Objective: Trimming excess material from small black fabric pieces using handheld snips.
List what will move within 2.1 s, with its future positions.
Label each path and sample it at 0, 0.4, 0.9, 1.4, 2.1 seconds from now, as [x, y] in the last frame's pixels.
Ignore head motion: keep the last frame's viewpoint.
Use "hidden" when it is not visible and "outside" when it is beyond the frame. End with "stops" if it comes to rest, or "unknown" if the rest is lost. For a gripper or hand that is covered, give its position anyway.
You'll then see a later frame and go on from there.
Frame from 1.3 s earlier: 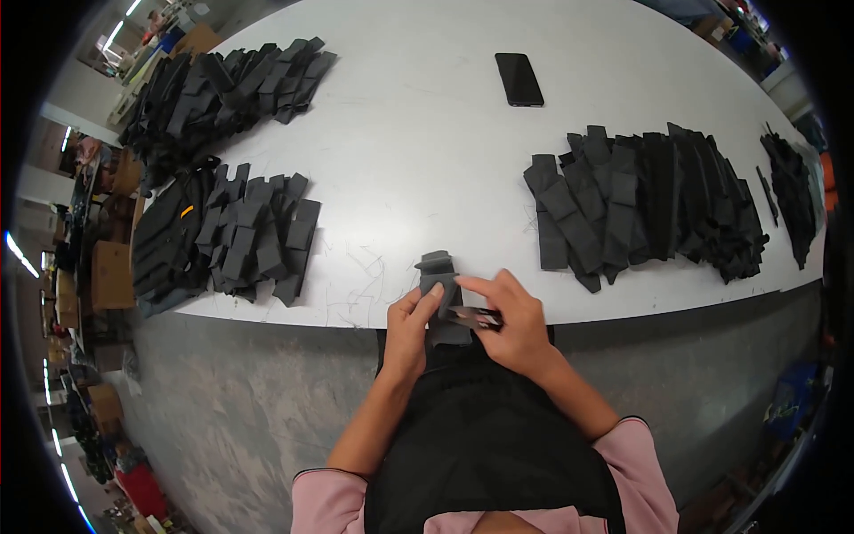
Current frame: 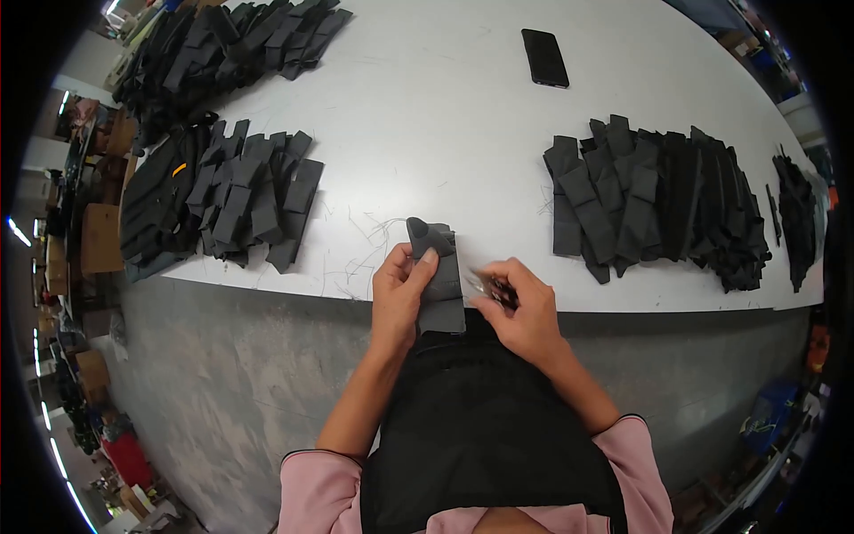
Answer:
metal thread snips: [492, 288] [480, 294] [484, 294] [465, 306] [471, 303]

